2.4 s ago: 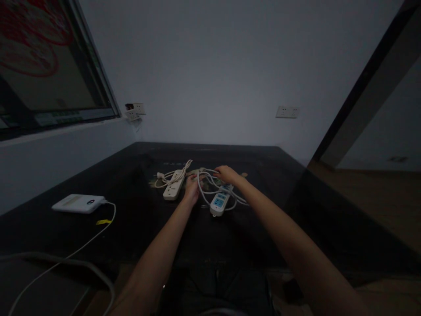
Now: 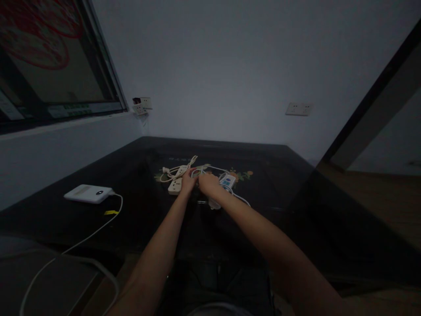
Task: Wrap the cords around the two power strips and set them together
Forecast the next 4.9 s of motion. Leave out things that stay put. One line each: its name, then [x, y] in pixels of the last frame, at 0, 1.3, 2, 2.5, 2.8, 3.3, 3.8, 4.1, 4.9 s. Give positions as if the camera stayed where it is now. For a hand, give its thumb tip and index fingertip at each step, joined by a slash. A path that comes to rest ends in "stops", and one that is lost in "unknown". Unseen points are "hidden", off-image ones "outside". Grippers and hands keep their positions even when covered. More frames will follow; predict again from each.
white power strip with blue sockets and cord: [224, 187] [220, 196] [226, 191] [230, 190] [230, 192] [230, 191] [228, 187] [229, 187] [229, 178]
left hand: [200, 176]/[197, 169] [201, 174]/[200, 170] [203, 178]/[201, 172] [226, 202]/[224, 191] [224, 201]/[223, 189] [224, 201]/[222, 189] [222, 197]/[220, 184] [222, 197]/[220, 185] [222, 191]/[219, 179]

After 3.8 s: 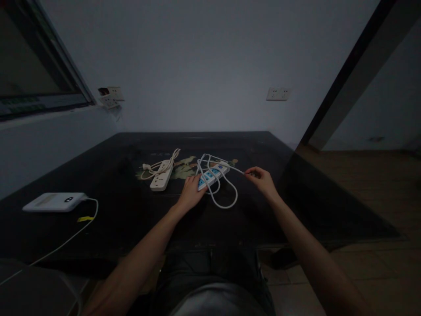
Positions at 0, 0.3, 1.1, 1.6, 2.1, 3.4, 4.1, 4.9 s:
white power strip with blue sockets and cord: [212, 176] [213, 176] [212, 167] [204, 163] [201, 163] [172, 169] [176, 172] [181, 172]
left hand: [206, 187]/[204, 175] [207, 187]/[205, 176] [205, 181]/[202, 169] [200, 177]/[196, 165] [198, 176]/[193, 163] [168, 181]/[165, 170] [173, 181]/[173, 170] [177, 183]/[177, 172]
right hand: [246, 175]/[246, 174] [243, 170]/[244, 169] [251, 181]/[251, 180] [222, 188]/[220, 179] [217, 192]/[218, 175] [186, 208]/[177, 200] [171, 209]/[168, 201] [178, 221]/[171, 211]

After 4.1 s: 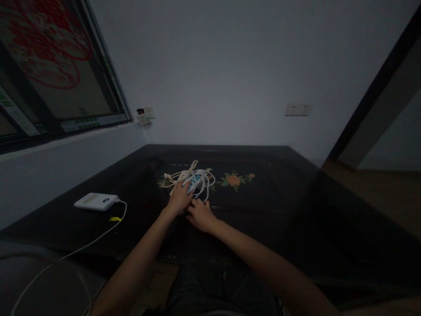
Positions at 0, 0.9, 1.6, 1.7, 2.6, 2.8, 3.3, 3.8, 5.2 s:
right hand: [187, 219]/[185, 211] [193, 232]/[188, 221] [225, 188]/[224, 185] [227, 188]/[224, 186] [231, 185]/[225, 191] stops

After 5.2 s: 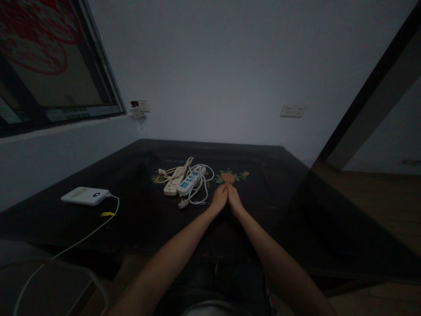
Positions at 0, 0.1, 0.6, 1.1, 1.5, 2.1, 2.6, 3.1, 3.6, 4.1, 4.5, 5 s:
white power strip with blue sockets and cord: [191, 180] [191, 180] [191, 180] [191, 180] [191, 180] [191, 180] [191, 179] [196, 179] [202, 181] [216, 188] [217, 193] [217, 197]
left hand: [227, 187]/[232, 186] [227, 187]/[232, 186] [227, 187]/[232, 186] [227, 187]/[233, 187] [226, 187]/[232, 187] [194, 174]/[195, 175] [195, 183]/[188, 173] [196, 188]/[193, 176] [200, 188]/[198, 178] [214, 195]/[213, 184] [213, 202]/[212, 190] [213, 209]/[212, 193]
right hand: [226, 184]/[221, 187] [226, 184]/[220, 187] [226, 184]/[221, 187] [226, 183]/[221, 187] [226, 183]/[221, 188] [214, 188]/[212, 194] [211, 195]/[210, 199] [197, 211]/[193, 199] [197, 213]/[195, 205] [242, 218]/[234, 215] [244, 223]/[235, 221] [253, 227]/[237, 221]

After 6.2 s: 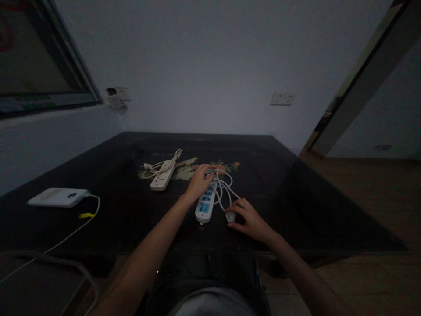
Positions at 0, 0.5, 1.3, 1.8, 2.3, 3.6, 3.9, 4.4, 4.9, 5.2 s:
left hand: [212, 174]/[217, 169] [204, 175]/[208, 171] [238, 211]/[239, 193] [236, 207]/[237, 198] [237, 199]/[235, 195] [204, 173]/[206, 172] [202, 175]/[204, 169] [201, 174]/[202, 167] [199, 176]/[199, 177] [196, 175]/[198, 174]
right hand: [229, 225]/[226, 213] [236, 213]/[232, 205] [239, 213]/[240, 195] [242, 196]/[237, 190] [230, 208]/[229, 199] [249, 159]/[250, 161] [262, 165]/[260, 165] [251, 168]/[252, 170] [246, 168]/[248, 168] [242, 169]/[245, 170]

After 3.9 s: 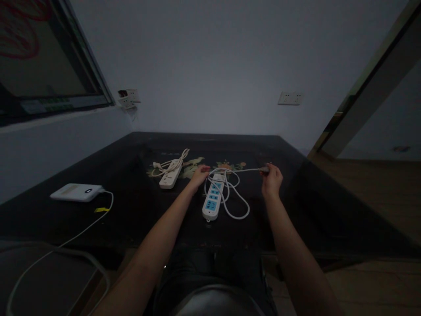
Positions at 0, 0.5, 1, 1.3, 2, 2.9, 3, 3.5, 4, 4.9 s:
white power strip with blue sockets and cord: [214, 195] [214, 195] [214, 196] [214, 195] [214, 196] [213, 196] [214, 196] [213, 196] [214, 195] [215, 185]
left hand: [208, 174]/[210, 168] [208, 173]/[209, 167] [206, 176]/[206, 176] [203, 174]/[204, 174] [207, 173]/[210, 170] [215, 175]/[217, 175] [215, 175]/[217, 174] [209, 168]/[209, 168] [193, 148]/[195, 148] [232, 173]/[232, 173]
right hand: [269, 165]/[267, 166] [257, 168]/[259, 170] [252, 168]/[255, 168] [249, 169]/[251, 170] [234, 177]/[234, 172] [227, 171]/[225, 169] [225, 171]/[225, 169] [227, 177]/[223, 173] [226, 175]/[223, 174] [263, 233]/[254, 212]

